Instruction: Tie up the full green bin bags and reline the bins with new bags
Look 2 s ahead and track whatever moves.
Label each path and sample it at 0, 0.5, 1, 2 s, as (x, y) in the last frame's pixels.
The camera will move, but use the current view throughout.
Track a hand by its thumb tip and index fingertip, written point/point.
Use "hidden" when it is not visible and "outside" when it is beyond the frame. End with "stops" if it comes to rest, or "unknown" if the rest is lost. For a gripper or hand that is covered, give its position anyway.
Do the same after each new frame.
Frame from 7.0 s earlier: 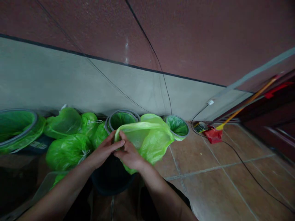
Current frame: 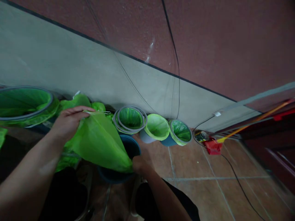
green plastic bin bag: (99, 141) (113, 153) (116, 158) (121, 161)
left hand: (91, 115)/(94, 111) (123, 144)/(126, 137) (128, 150)/(132, 148) unknown
right hand: (130, 160)/(135, 159) (132, 149)/(131, 141) (128, 148)/(131, 145) (143, 157)/(145, 152)

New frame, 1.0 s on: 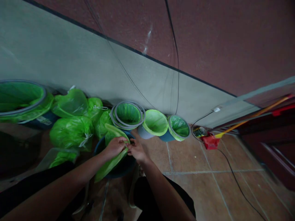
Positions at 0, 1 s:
green plastic bin bag: (113, 153) (119, 156)
right hand: (125, 143)/(128, 140) (141, 152)/(143, 147)

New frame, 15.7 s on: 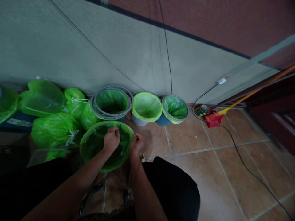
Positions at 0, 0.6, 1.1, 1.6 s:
left hand: (118, 132)/(119, 129) (118, 127)/(122, 126) (93, 123)/(90, 118) (96, 131)/(95, 132)
right hand: (136, 136)/(134, 135) (130, 141)/(129, 137) (127, 125)/(126, 124) unknown

